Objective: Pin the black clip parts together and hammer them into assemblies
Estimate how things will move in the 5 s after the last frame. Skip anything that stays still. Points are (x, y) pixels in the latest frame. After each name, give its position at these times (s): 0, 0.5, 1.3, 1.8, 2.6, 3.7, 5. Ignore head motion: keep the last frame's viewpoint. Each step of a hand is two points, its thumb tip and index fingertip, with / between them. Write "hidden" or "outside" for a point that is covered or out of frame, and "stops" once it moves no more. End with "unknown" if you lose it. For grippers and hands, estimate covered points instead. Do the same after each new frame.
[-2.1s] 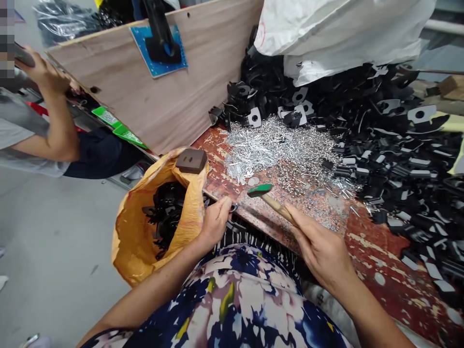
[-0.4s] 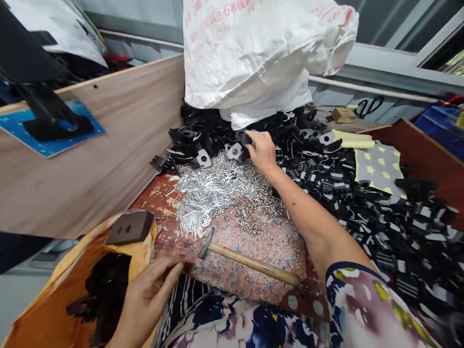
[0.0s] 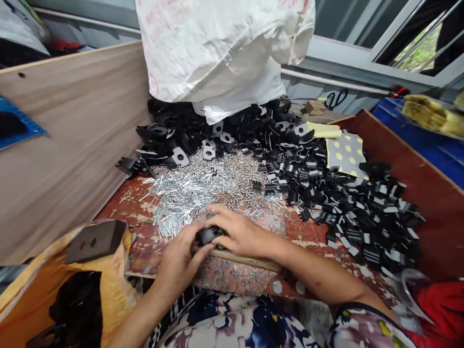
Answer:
large black clip half with hole: (207, 236) (199, 253) (242, 295) (229, 288) (216, 282) (217, 259) (227, 263)
small black clip lever: (257, 186) (266, 183) (242, 241) (234, 270) (226, 272) (206, 264) (210, 262)
left hand: (209, 241)/(208, 227) (197, 240)/(196, 234) (230, 260)/(236, 254) (232, 261)/(236, 267) (228, 266)/(230, 270) (204, 258)/(197, 264) (215, 261)/(202, 274)
right hand: (213, 235)/(206, 225) (267, 186)/(262, 178) (247, 237)/(234, 232) (242, 250)/(226, 246) (234, 261)/(220, 255) (258, 238)/(251, 241) (261, 225)/(255, 230)

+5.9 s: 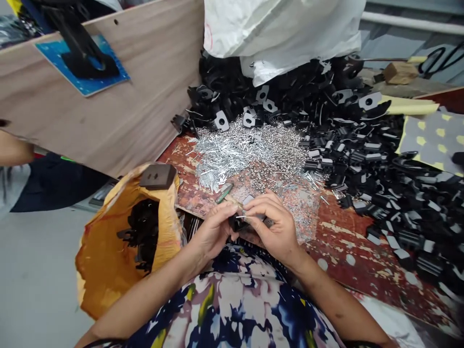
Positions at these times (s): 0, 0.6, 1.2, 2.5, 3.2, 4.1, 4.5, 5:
wooden-handled hammer with green head: (232, 199) (232, 199) (248, 214) (260, 222) stops
large black clip half with hole: (240, 215) (229, 217) (203, 223) hidden hidden hidden hidden hidden
small black clip lever: (235, 222) (224, 221) hidden hidden hidden hidden hidden hidden
silver metal pin: (241, 217) (233, 223) (207, 217) hidden hidden hidden hidden hidden
large black clip half with hole: (249, 120) (249, 120) (249, 120) (249, 120) (230, 193) (239, 201) (259, 210) (269, 200)
small black clip lever: hidden hidden hidden hidden hidden hidden (311, 170) (286, 202)
left hand: (239, 205)/(239, 213) (229, 228)/(225, 225) (201, 215)/(208, 221) (146, 215)/(147, 217) (235, 203)/(238, 187) (242, 204)/(239, 204) (264, 213)/(260, 220) (281, 210)/(280, 209)
right hand: (247, 214)/(246, 219) (237, 223)/(233, 230) (255, 224)/(249, 212) (260, 166)/(253, 171) (242, 193)/(236, 186) (313, 170)/(306, 165) (317, 172)/(304, 167) (282, 196)/(275, 197)

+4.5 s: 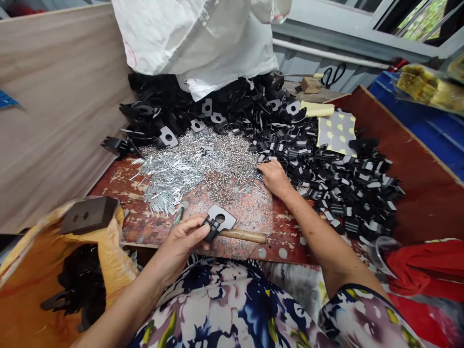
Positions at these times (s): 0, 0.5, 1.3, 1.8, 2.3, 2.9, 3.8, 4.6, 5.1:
wooden-handled hammer with green head: (228, 233) (228, 233) (228, 233) (228, 233) (228, 233) (228, 233) (228, 233) (228, 233) (218, 227)
large black clip half with hole: (219, 220) (226, 208) (228, 208) (223, 212) (230, 219) (219, 216) (211, 214) (206, 210) (162, 251)
small black clip lever: (261, 171) (234, 208) (220, 219) (220, 219) (224, 224) (206, 224) (198, 226) (185, 225) hidden
silver metal pin: hidden hidden hidden hidden hidden hidden (202, 222) (186, 221) (154, 248)
left hand: (213, 226)/(213, 233) (228, 219)/(230, 217) (221, 221)/(224, 222) (225, 222)/(222, 225) (231, 223)/(219, 236) (212, 219)/(204, 230) (201, 210)/(202, 218) (184, 218)/(187, 226) (141, 252)/(159, 245)
right hand: (266, 172)/(256, 169) (231, 204)/(224, 206) (226, 219)/(213, 211) (266, 196)/(264, 199) (256, 197)/(250, 199) (259, 192)/(258, 194) (210, 217)/(204, 220) (187, 232)/(187, 230) (219, 231)/(223, 228)

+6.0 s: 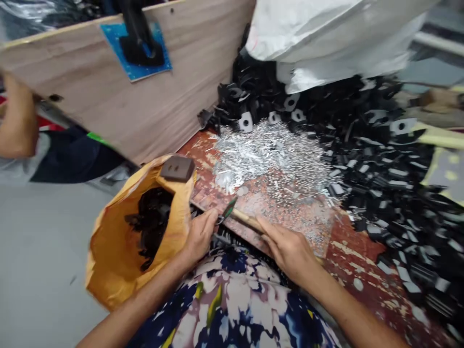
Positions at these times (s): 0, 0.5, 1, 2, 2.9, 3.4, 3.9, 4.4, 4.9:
wooden-handled hammer with green head: (265, 229) (281, 229) stops
large black clip half with hole: hidden hidden (327, 144) (277, 206) (305, 209) (294, 211) (290, 208) (303, 219) (296, 210)
small black clip lever: hidden hidden hidden hidden (303, 219) (291, 223) (284, 217) (295, 225) (285, 208)
right hand: (267, 236)/(256, 217) (299, 180)/(299, 192) (330, 136)/(336, 134) unknown

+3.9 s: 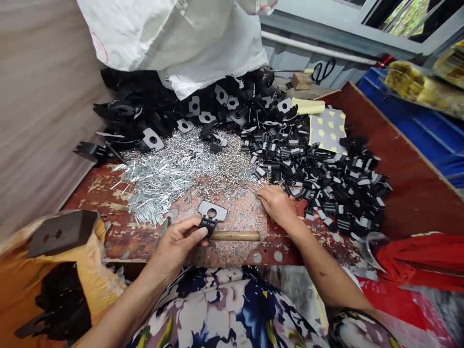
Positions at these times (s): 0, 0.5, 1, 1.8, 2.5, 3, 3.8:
large black clip half with hole: (211, 215) (224, 220) (216, 214) (204, 227) (201, 223) (200, 222) (212, 225)
small black clip lever: (207, 227) (218, 230) (204, 218) (193, 235) (196, 231) (195, 230) (210, 242)
left hand: (210, 229)/(208, 234) (224, 226)/(213, 241) (210, 212)/(208, 216) (197, 231)/(197, 236) (200, 229)/(193, 240) (197, 228)/(191, 238) (218, 243)/(206, 256)
right hand: (260, 195)/(255, 197) (231, 224)/(227, 224) (248, 208)/(242, 208) (238, 194)/(236, 196) (242, 194)/(238, 186) (238, 197)/(237, 198) (224, 228)/(228, 232)

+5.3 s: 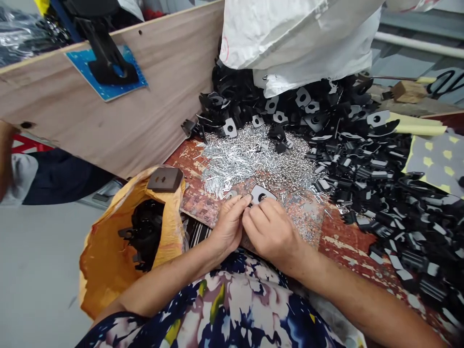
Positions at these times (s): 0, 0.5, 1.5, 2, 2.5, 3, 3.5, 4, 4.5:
large black clip half with hole: (260, 197) (239, 218) (205, 230) (202, 245) hidden hidden hidden hidden hidden
silver metal pin: hidden (245, 220) (210, 224) hidden hidden hidden hidden hidden hidden
large black clip half with hole: hidden hidden hidden hidden (292, 142) (249, 188) (250, 203) (279, 209) (275, 210)
small black clip lever: hidden hidden hidden hidden hidden hidden hidden (281, 217) (271, 223)
left hand: (253, 198)/(245, 209) (239, 226)/(233, 215) (204, 219)/(207, 231) (199, 221)/(204, 225) (166, 217)/(168, 217) (246, 211)/(243, 190) (251, 212)/(243, 220) (280, 219)/(278, 223) (274, 221)/(269, 233)
right hand: (247, 216)/(243, 222) (249, 226)/(243, 228) (264, 239)/(251, 221) (262, 233)/(254, 221) (292, 152)/(289, 150) (252, 196)/(252, 184) (327, 187)/(316, 185) (283, 211)/(273, 207) (277, 222)/(265, 213)

